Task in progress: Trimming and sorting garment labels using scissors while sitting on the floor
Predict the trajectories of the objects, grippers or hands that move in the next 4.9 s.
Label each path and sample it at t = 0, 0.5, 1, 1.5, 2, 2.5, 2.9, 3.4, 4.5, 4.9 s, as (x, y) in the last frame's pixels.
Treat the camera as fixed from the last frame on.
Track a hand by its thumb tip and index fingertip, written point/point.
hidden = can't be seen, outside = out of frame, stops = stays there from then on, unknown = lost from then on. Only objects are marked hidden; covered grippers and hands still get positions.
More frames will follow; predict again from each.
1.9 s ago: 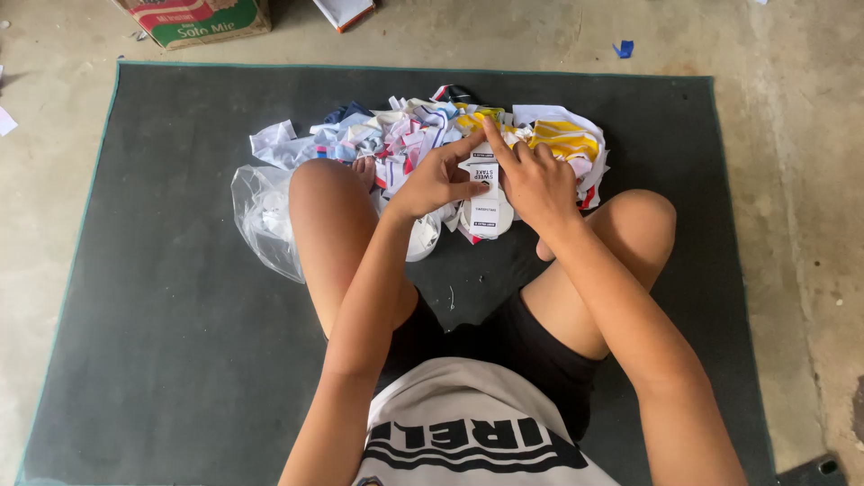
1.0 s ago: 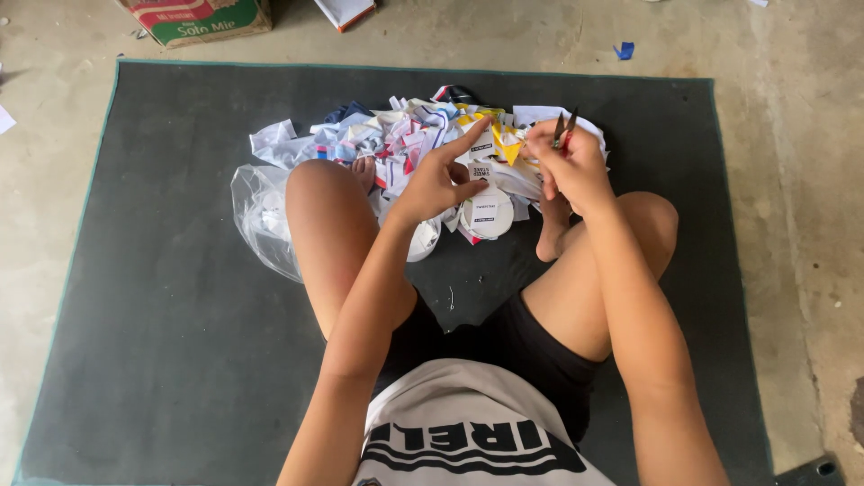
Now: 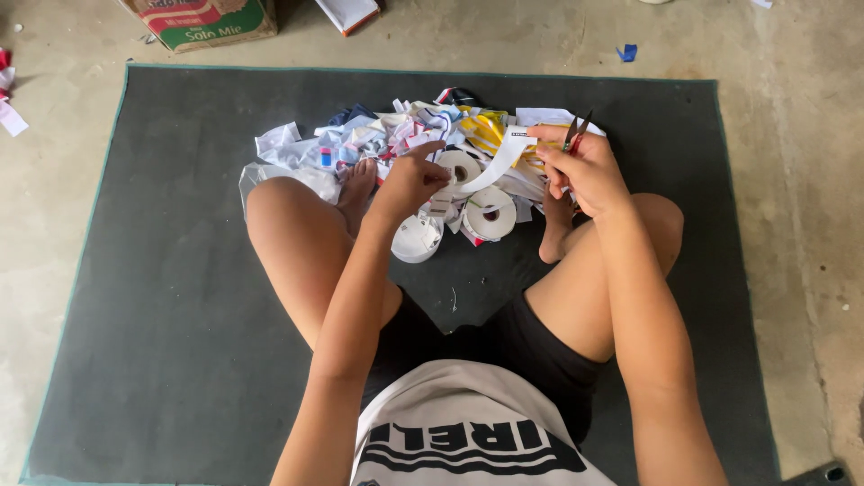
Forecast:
red and black thread snips: (575, 136) (580, 133) (581, 133) (580, 133) (565, 134) (539, 154) (537, 169) (525, 186) (523, 201) (530, 193)
long white printed label strip: (505, 154) (510, 152) (512, 153) (514, 154) (505, 155) (483, 151) (478, 150) (471, 159) (462, 169) (467, 166)
cut white garment label: (439, 197) (410, 188) hidden hidden hidden hidden hidden hidden hidden hidden
left hand: (442, 182)/(451, 175) (419, 187)/(419, 182) (418, 231)/(414, 217) (408, 232)/(403, 217) (463, 200)/(460, 176) (470, 163)/(468, 115) (451, 145)/(461, 105) (444, 142)/(450, 101) (444, 144)/(441, 98) (464, 154)/(460, 107)
right hand: (539, 152)/(536, 132) (542, 145)/(541, 128) (542, 146)/(542, 128) (543, 143)/(541, 126) (531, 146)/(527, 128) (510, 177)/(496, 157) (507, 186)/(491, 176) (505, 209)/(485, 198) (506, 222)/(484, 212) (508, 214)/(488, 202)

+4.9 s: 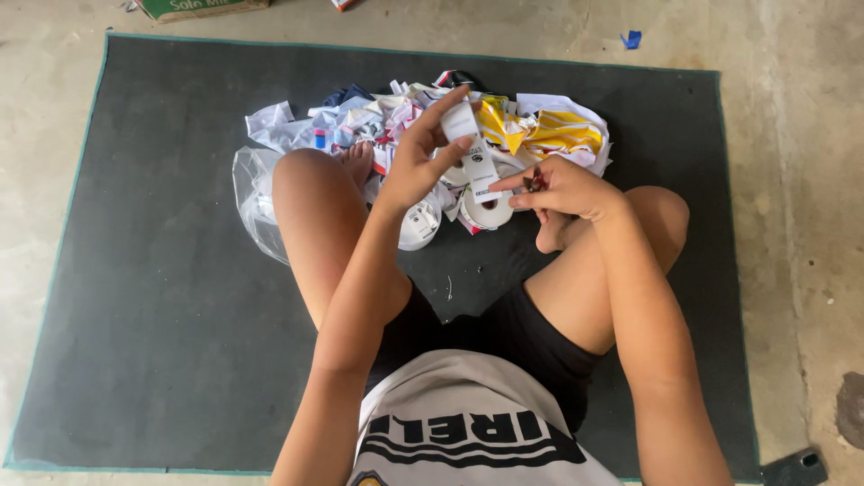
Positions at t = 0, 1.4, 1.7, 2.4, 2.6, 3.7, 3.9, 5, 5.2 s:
red and black thread snips: (535, 182) (545, 138) (539, 145) (528, 144) stops
long white printed label strip: (471, 153) (480, 159) (487, 157) (501, 165) stops
left hand: (469, 140)/(467, 90) (483, 160)/(485, 120) (493, 166)/(496, 121) (504, 182)/(510, 123) stops
right hand: (511, 204)/(491, 191) (527, 149)/(535, 136) (538, 153)/(543, 138) (537, 149)/(539, 127) (534, 153)/(536, 119) (533, 151)/(533, 119) (533, 152)/(532, 119) stops

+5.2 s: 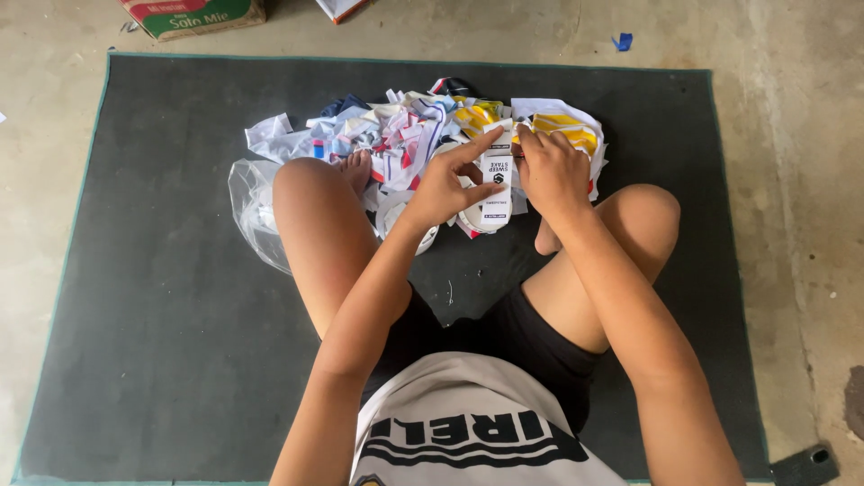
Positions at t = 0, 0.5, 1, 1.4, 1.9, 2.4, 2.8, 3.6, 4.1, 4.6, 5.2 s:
red and black thread snips: (516, 150) (515, 153) (515, 152) (515, 153) (558, 135) (545, 138) (550, 120) (534, 144) (541, 141) stops
long white printed label strip: (497, 169) (499, 172) (499, 172) (499, 168) (499, 140) (503, 147) (511, 152) (496, 125) (506, 119) (508, 119) (514, 121)
cut white garment label: hidden hidden hidden hidden (494, 194) (496, 207) (464, 182) hidden hidden hidden hidden
clear plastic bag of labels: (254, 213) (254, 213) (254, 213) (254, 213) (254, 213) (254, 213) (254, 213) (283, 163) (298, 176) (296, 194) (299, 209)
left hand: (499, 189)/(501, 128) (501, 191)/(503, 131) (501, 192)/(505, 131) (502, 192)/(503, 131) (498, 191)/(498, 129) (504, 199)/(508, 133) (462, 186)/(455, 155) (229, 205)/(218, 205) (292, 208)/(292, 211) (330, 203)/(317, 215) (318, 217)/(313, 213)
right hand: (525, 157)/(520, 129) (524, 157)/(520, 128) (526, 157)/(520, 131) (525, 156)/(521, 131) (527, 140)/(523, 144) (513, 150)/(507, 148) (520, 125)/(523, 127) (507, 139)/(501, 133) (514, 139)/(508, 128) stops

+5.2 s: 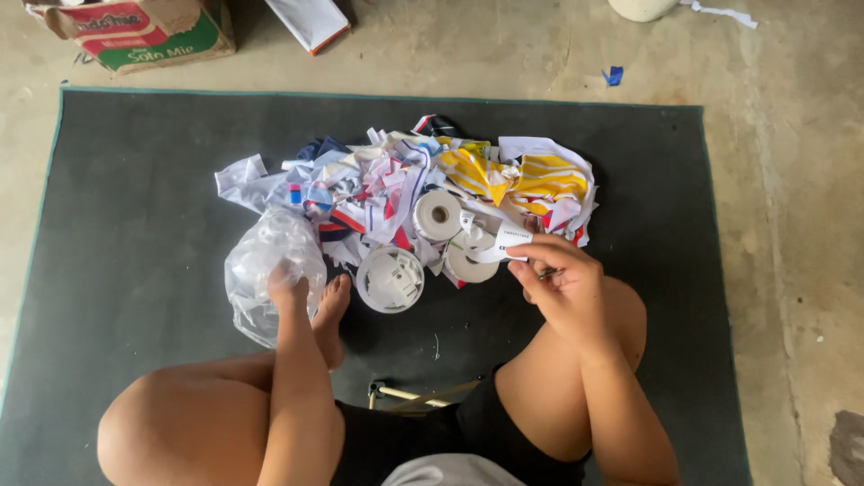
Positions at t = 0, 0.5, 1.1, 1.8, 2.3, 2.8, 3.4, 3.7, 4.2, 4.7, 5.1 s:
red and black thread snips: (545, 271) (574, 265) (575, 256) (543, 249) (525, 244) (519, 255) (519, 261) (522, 265) (522, 263) (525, 256) (528, 257)
long white printed label strip: (509, 243) (523, 244) (528, 249) (512, 239) (501, 229) (490, 227) (482, 208) (479, 212) (483, 211) (485, 206) (485, 203)
white garment label with black logo: hidden hidden (294, 184) (473, 225) (484, 239) (485, 241) (472, 232) (470, 228) stops
clear plastic bag of labels: (275, 270) (267, 263) (242, 336) stops
left hand: (297, 271)/(291, 265) (284, 255)/(271, 253) (293, 182)/(296, 157) (479, 219)/(466, 239) (476, 220)/(479, 225) (491, 230)/(483, 233) (461, 209)/(467, 199) (455, 199)/(463, 194) (446, 193)/(463, 200) (441, 188)/(462, 196) (443, 191)/(459, 202)
right hand: (514, 263)/(508, 253) (542, 252)/(537, 243) (541, 246)/(534, 241) (502, 249)/(514, 265) (488, 250)/(508, 264) (487, 261)/(503, 270) (484, 267)/(503, 277) (487, 270)/(497, 273) (492, 271)/(503, 269) (495, 263)/(509, 266) (495, 263)/(504, 262)

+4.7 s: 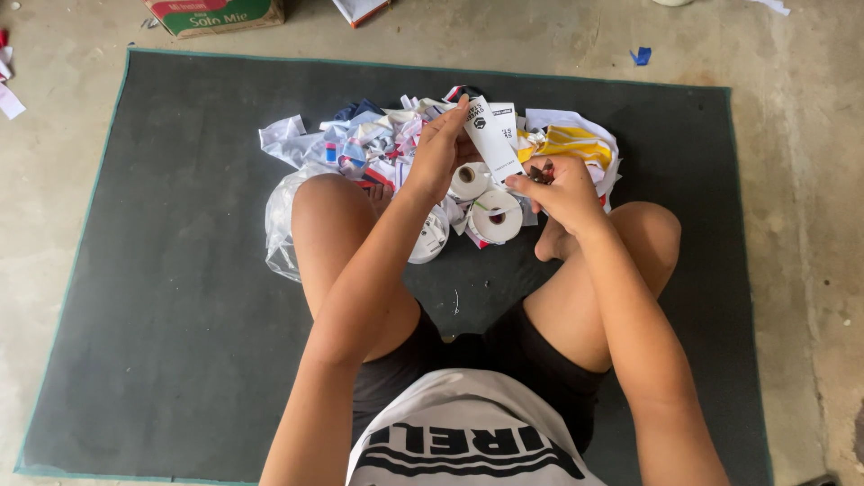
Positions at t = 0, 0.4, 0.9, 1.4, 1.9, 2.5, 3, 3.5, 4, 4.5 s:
red and black thread snips: (540, 174) (543, 175) (556, 172) (587, 180) (595, 181) (584, 184) (565, 174) (552, 136) (544, 167) (534, 181)
long white printed label strip: (505, 126) (505, 122) (502, 177) (537, 183) (538, 184) (536, 185) (521, 178) (506, 148) (499, 143) (496, 151)
white garment label with black logo: (491, 140) (491, 138) (401, 101) (293, 207) hidden hidden hidden hidden hidden hidden
clear plastic bag of labels: (283, 223) (283, 223) (283, 223) (310, 213) (309, 210) (306, 216) (283, 214) stops
left hand: (467, 101)/(485, 115) (469, 102)/(482, 120) (381, 73)/(398, 102) (275, 194)/(281, 206) (304, 214)/(297, 231) (320, 202)/(296, 195) (288, 105)/(251, 78) (503, 123)/(499, 93) (502, 155)/(495, 107) (499, 165)/(495, 110)
right hand: (511, 182)/(525, 185) (512, 180)/(520, 181) (524, 172)/(522, 172) (554, 182)/(554, 175) (560, 181)/(560, 176) (552, 184)/(550, 177) (534, 171)/(528, 169) (513, 138)/(510, 129) (507, 175)/(507, 167) (502, 189)/(496, 181)

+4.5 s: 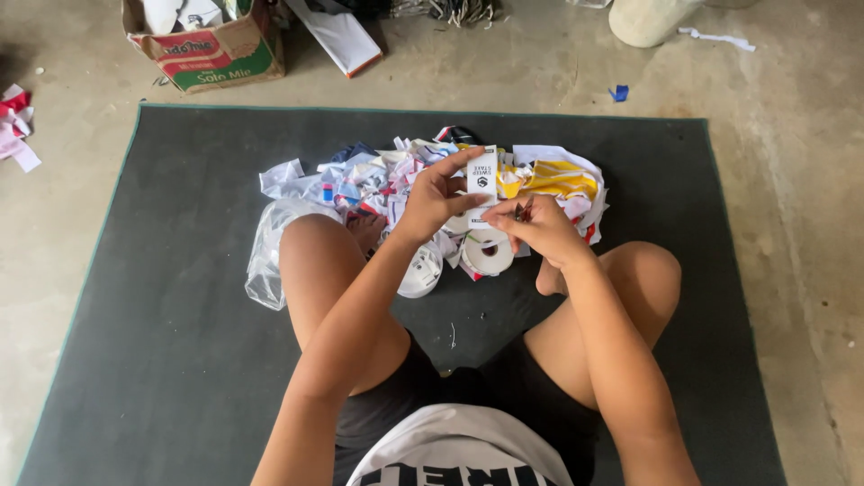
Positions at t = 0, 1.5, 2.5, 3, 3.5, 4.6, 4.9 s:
red and black thread snips: (520, 213) (544, 179) (519, 194) (518, 193) (532, 183) (516, 192) (526, 197)
long white printed label strip: (482, 186) (470, 196) (490, 209) (489, 210) (480, 202) stops
left hand: (485, 200)/(479, 149) (478, 206)/(471, 164) (496, 219)/(492, 167) (494, 215)/(490, 167) (487, 209)/(480, 158) (473, 193)/(466, 172) (477, 202)/(469, 171)
right hand: (490, 222)/(484, 214) (533, 185)/(541, 173) (523, 199)/(532, 181) (510, 198)/(523, 176) (525, 196)/(542, 182) (522, 200)/(512, 200) (510, 206)/(517, 189)

